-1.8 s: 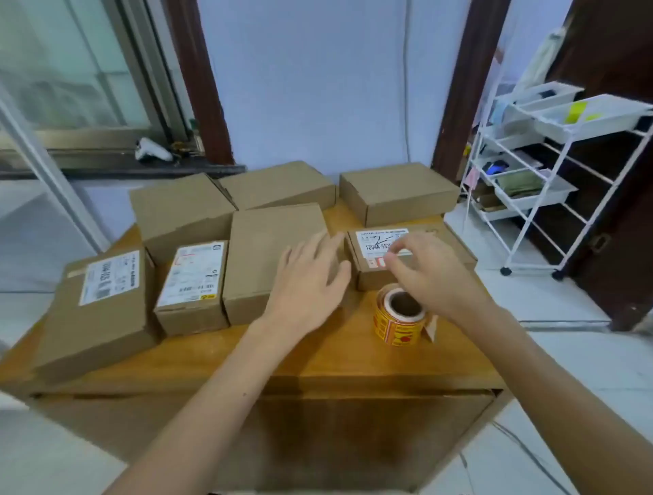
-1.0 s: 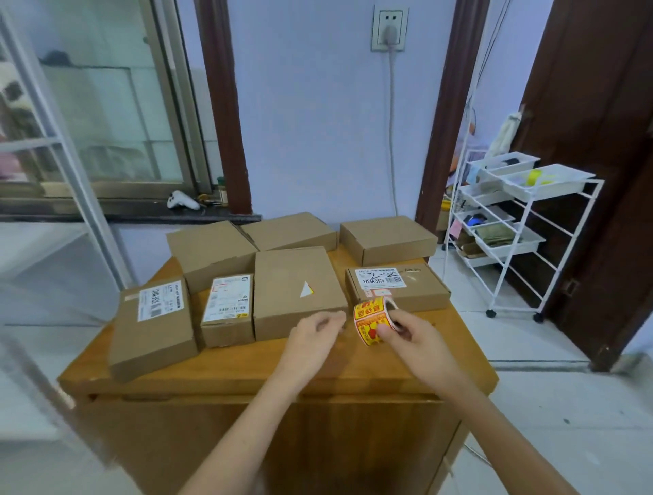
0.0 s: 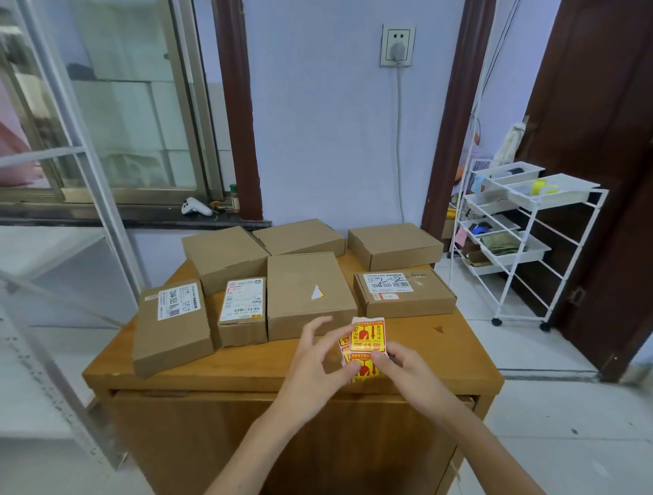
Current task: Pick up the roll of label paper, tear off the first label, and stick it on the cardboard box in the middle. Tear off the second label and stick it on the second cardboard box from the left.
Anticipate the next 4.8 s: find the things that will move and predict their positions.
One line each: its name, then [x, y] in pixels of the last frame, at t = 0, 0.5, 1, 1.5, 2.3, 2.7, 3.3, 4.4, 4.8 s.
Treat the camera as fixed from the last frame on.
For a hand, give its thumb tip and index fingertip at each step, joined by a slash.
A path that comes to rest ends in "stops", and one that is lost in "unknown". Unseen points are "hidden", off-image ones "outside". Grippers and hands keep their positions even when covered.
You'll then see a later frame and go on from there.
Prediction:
roll of yellow and red labels: [364, 354] [371, 363] [369, 359] [369, 357] [376, 351] [377, 351] [360, 327] [353, 342] [352, 346]
yellow and red fragile label: [368, 335] [367, 340] [367, 336] [363, 330] [314, 281] [316, 291] stops
yellow and red fragile label: hidden hidden hidden hidden [381, 358] [381, 358] [362, 327] [349, 325] [347, 325]
left hand: [362, 360]/[357, 323] [367, 356]/[366, 333] [363, 347]/[363, 331] [358, 341]/[358, 334] [305, 280]/[306, 283] [313, 291]/[312, 295] [362, 337]/[362, 309] [349, 343]/[349, 323] [338, 338]/[344, 333]
right hand: [371, 350]/[355, 346] [372, 349]/[360, 351] [369, 343]/[360, 347] [368, 341]/[361, 346] [381, 339]/[378, 349] [382, 339]/[377, 347] [366, 305]/[354, 320] [351, 329]/[341, 335] [345, 332]/[337, 340]

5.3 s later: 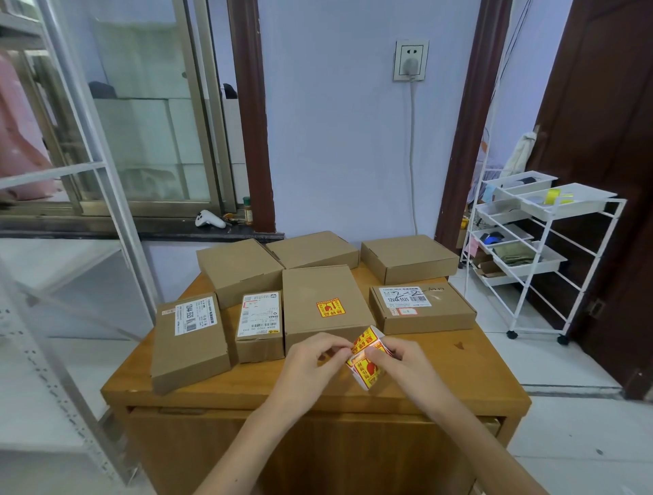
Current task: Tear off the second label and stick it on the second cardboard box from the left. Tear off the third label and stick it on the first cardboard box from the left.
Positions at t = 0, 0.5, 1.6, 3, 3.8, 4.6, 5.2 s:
roll of yellow and red labels: [368, 364] [369, 365] [364, 365] [327, 366] [330, 349] [345, 368] [341, 372]
yellow and red fragile label: [364, 341] [365, 340] [359, 340] [258, 317] stops
yellow and red fragile label: hidden hidden hidden [333, 367] [338, 338] [345, 348] [342, 347]
left hand: [351, 350]/[358, 345] [351, 354]/[359, 347] [349, 353]/[352, 346] [252, 321]/[252, 313] [332, 353]/[331, 321] [338, 362]/[341, 343] [329, 353]/[334, 348]
right hand: [366, 348]/[356, 356] [365, 348]/[355, 358] [360, 347]/[351, 358] [329, 348]/[321, 363] [328, 339]/[320, 350] [340, 351]/[330, 362] [335, 357]/[326, 364]

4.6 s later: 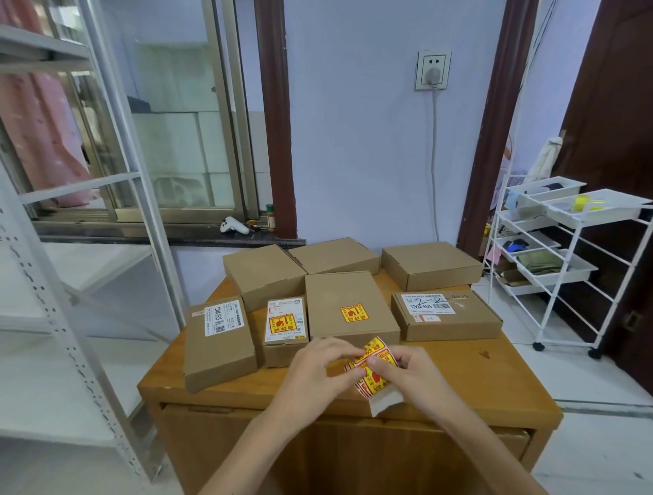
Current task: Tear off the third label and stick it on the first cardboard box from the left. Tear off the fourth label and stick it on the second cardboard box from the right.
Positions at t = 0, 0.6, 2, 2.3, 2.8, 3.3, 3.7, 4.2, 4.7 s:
roll of yellow and red labels: [371, 373] [368, 377] [336, 374] [334, 374] [349, 372] [392, 355] [439, 365] [457, 373] [464, 368]
yellow and red fragile label: [371, 352] [369, 352] [214, 328] [229, 340] stops
yellow and red fragile label: hidden hidden [343, 371] [341, 371] [355, 370] [397, 349] [439, 354] [455, 357] [463, 350]
left hand: [365, 366]/[367, 347] [355, 357]/[361, 352] [219, 328]/[219, 324] [224, 345]/[223, 342] [345, 380]/[331, 327] [401, 365]/[393, 336] [439, 371]/[434, 332] [454, 375]/[450, 357] [452, 353]/[456, 352]
right hand: [367, 355]/[357, 366] [362, 361]/[353, 368] [335, 362]/[327, 376] [334, 359]/[325, 374] [348, 354]/[338, 368] [396, 357]/[382, 360] [444, 366]/[425, 363] [456, 366]/[442, 367] [461, 361]/[449, 363]

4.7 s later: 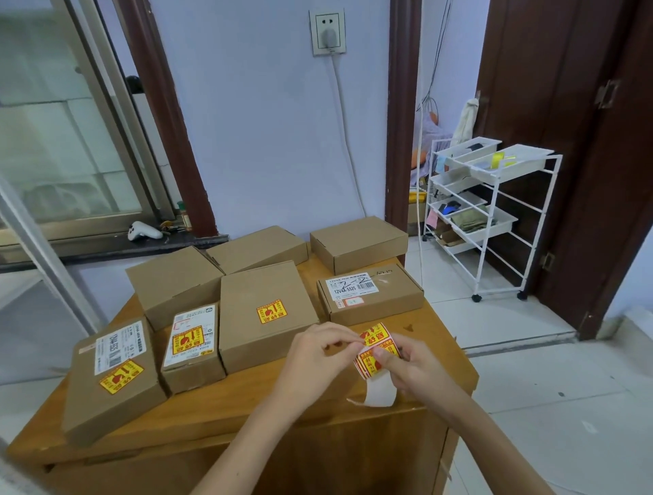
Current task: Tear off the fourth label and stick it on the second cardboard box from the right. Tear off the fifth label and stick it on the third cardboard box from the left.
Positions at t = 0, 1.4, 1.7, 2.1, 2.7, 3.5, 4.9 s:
roll of yellow and red labels: [375, 355] [391, 348] [384, 341] [341, 348] [315, 359] [310, 363] [204, 322]
yellow and red fragile label: [373, 336] [358, 300] [363, 310] stops
yellow and red fragile label: hidden [397, 350] [388, 341] [339, 338] [313, 347] [306, 343] [169, 297]
left hand: [362, 342]/[367, 339] [362, 308]/[364, 315] [389, 351]/[391, 318] [329, 346]/[331, 323] [310, 369]/[312, 339] [294, 350]/[302, 345] [153, 306]/[161, 306]
right hand: [371, 348]/[361, 353] [390, 339]/[384, 346] [383, 332]/[377, 345] [339, 351]/[330, 353] [311, 353]/[305, 364] [302, 355]/[297, 368] [200, 312]/[196, 319]

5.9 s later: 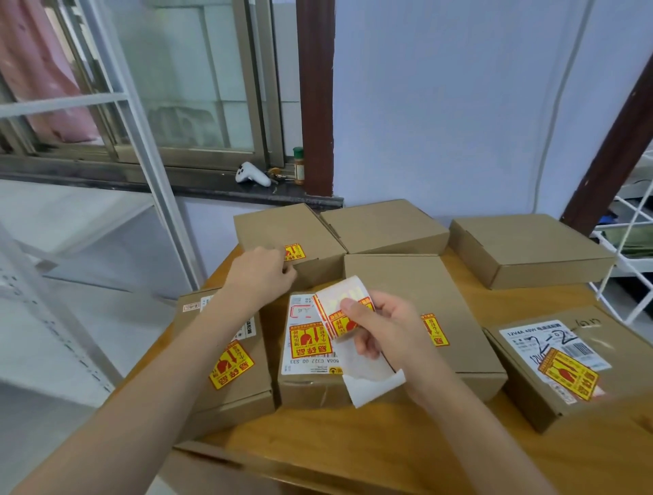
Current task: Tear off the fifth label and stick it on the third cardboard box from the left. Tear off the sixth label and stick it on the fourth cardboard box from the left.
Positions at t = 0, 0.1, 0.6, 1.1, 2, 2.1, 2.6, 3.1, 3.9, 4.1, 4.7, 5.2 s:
roll of yellow and red labels: [345, 310] [347, 309] [396, 338] [486, 399] [560, 452] [552, 454] outside outside [506, 382] [492, 352] [450, 305] [441, 300]
yellow and red fragile label: [351, 316] [353, 316] [404, 342] [483, 368] [553, 415] [548, 416] [602, 457] [574, 442] [441, 302] [427, 275] [401, 239] [368, 232]
yellow and red fragile label: hidden hidden hidden hidden hidden hidden hidden hidden [517, 390] [499, 360] [457, 311] [447, 305]
left hand: [293, 260]/[283, 266] [293, 263]/[283, 265] [400, 364]/[411, 306] [456, 364]/[461, 325] [535, 457]/[520, 394] [532, 460]/[517, 396] [563, 488]/[565, 427] [539, 431]/[550, 416] [405, 298]/[418, 300] [398, 276]/[413, 276] [383, 245]/[383, 241] [360, 231]/[361, 233]
right hand: [343, 300]/[335, 312] [343, 299]/[336, 312] [397, 318]/[384, 337] [486, 393]/[460, 386] [560, 437]/[539, 462] [557, 445]/[523, 448] [594, 480]/[554, 486] [584, 471]/[556, 474] [504, 365]/[487, 379] [490, 337]/[475, 351] [447, 292]/[440, 310] [440, 289]/[434, 309]

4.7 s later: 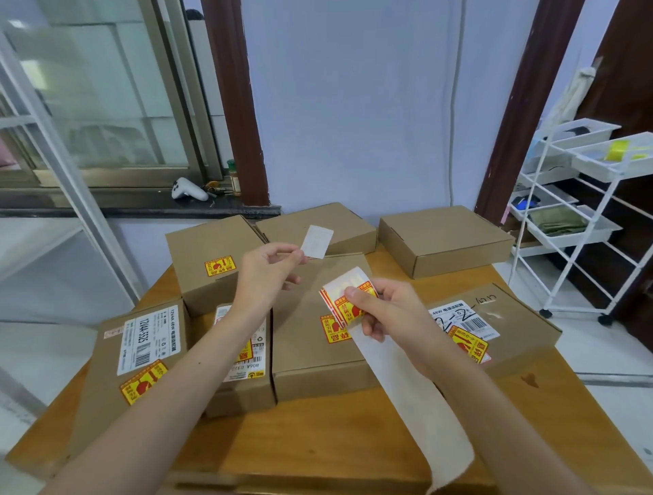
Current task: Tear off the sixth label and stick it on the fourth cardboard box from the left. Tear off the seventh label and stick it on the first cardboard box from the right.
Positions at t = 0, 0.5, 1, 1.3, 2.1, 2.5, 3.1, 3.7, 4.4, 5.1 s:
roll of yellow and red labels: [350, 299] [347, 295] [345, 296] [364, 290] [457, 378] [479, 411] [482, 436] [478, 443] [517, 392] [504, 317]
yellow and red fragile label: [316, 242] [297, 238] stops
yellow and red fragile label: [356, 303] [353, 299] [351, 300] [369, 293] [459, 355] [473, 385] [480, 402] [462, 409] [419, 339] [455, 248]
left hand: [298, 250]/[300, 246] [287, 238]/[290, 240] [296, 246]/[291, 252] [327, 244]/[341, 246] [439, 373]/[440, 328] [460, 420]/[455, 370] [455, 424]/[456, 399] [436, 387]/[450, 389] [387, 334]/[404, 335] [433, 237]/[438, 238]
right hand: [347, 288]/[342, 305] [345, 285]/[342, 304] [345, 288]/[344, 307] [360, 278]/[356, 293] [462, 371]/[440, 377] [477, 393]/[459, 412] [471, 427]/[457, 435] [477, 433]/[454, 424] [526, 382]/[497, 377] [511, 311]/[492, 317]

